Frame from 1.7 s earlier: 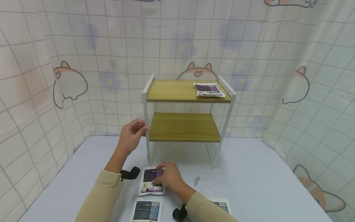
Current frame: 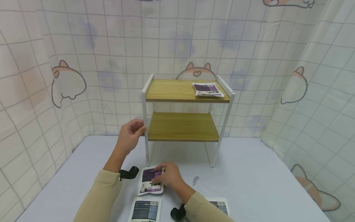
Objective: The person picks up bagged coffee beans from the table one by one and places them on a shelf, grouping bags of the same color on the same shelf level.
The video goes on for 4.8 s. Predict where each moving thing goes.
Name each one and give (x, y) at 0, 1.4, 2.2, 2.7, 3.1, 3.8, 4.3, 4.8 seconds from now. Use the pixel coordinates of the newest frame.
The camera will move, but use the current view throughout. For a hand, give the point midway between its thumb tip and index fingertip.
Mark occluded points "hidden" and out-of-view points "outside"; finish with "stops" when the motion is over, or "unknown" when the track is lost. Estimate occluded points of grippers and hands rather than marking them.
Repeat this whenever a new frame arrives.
purple and white coffee bag: (151, 181) (151, 180) (156, 181) (158, 180) (159, 178) (158, 176) (161, 173) (163, 171)
right hand: (154, 173) (154, 173) (159, 174) (161, 173) (162, 173) (161, 171) (165, 169) (166, 167)

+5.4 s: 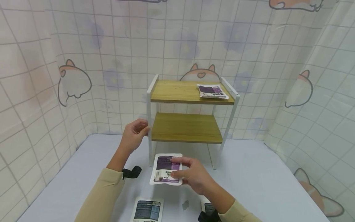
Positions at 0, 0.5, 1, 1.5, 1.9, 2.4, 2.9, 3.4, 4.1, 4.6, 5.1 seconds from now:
purple and white coffee bag: (167, 169) (168, 165) (168, 161) (169, 155) (169, 150) (169, 146) (169, 140) (168, 132) (170, 123) (170, 116) (171, 109)
right hand: (171, 165) (171, 160) (172, 155) (172, 150) (174, 146) (173, 141) (174, 135) (173, 128) (174, 119) (174, 112) (176, 106)

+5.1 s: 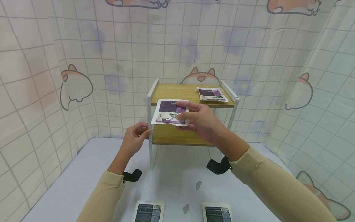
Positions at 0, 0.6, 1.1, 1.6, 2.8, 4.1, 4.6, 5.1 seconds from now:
purple and white coffee bag: (171, 112) (170, 109) (170, 106) (169, 106) (169, 103) (169, 99) stops
right hand: (176, 109) (175, 106) (175, 104) (174, 105) (172, 105) (172, 101) stops

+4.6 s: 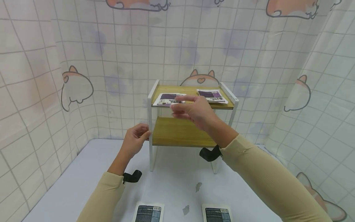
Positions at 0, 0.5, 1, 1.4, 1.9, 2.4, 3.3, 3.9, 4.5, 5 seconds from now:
right hand: (173, 102) (173, 102) (173, 101) (173, 101) (174, 101) (174, 101) (177, 101) (183, 108) (192, 124) (200, 140)

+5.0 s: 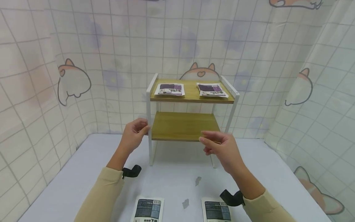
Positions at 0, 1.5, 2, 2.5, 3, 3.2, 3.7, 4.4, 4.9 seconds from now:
right hand: (200, 135) (216, 179) (218, 191) (217, 203) (216, 206) stops

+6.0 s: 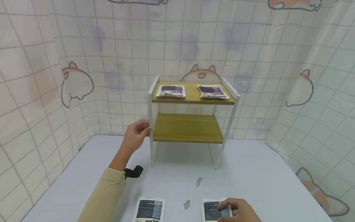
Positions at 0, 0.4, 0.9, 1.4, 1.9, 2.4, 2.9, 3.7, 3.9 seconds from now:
blue-gray and white coffee bag: (217, 214) (216, 214) (215, 213) (212, 210) (211, 204) (209, 199) (208, 193) (207, 183) (208, 181)
right hand: (216, 211) (215, 211) (213, 208) (211, 205) (209, 197) (208, 192) (207, 187) (206, 177) (206, 174)

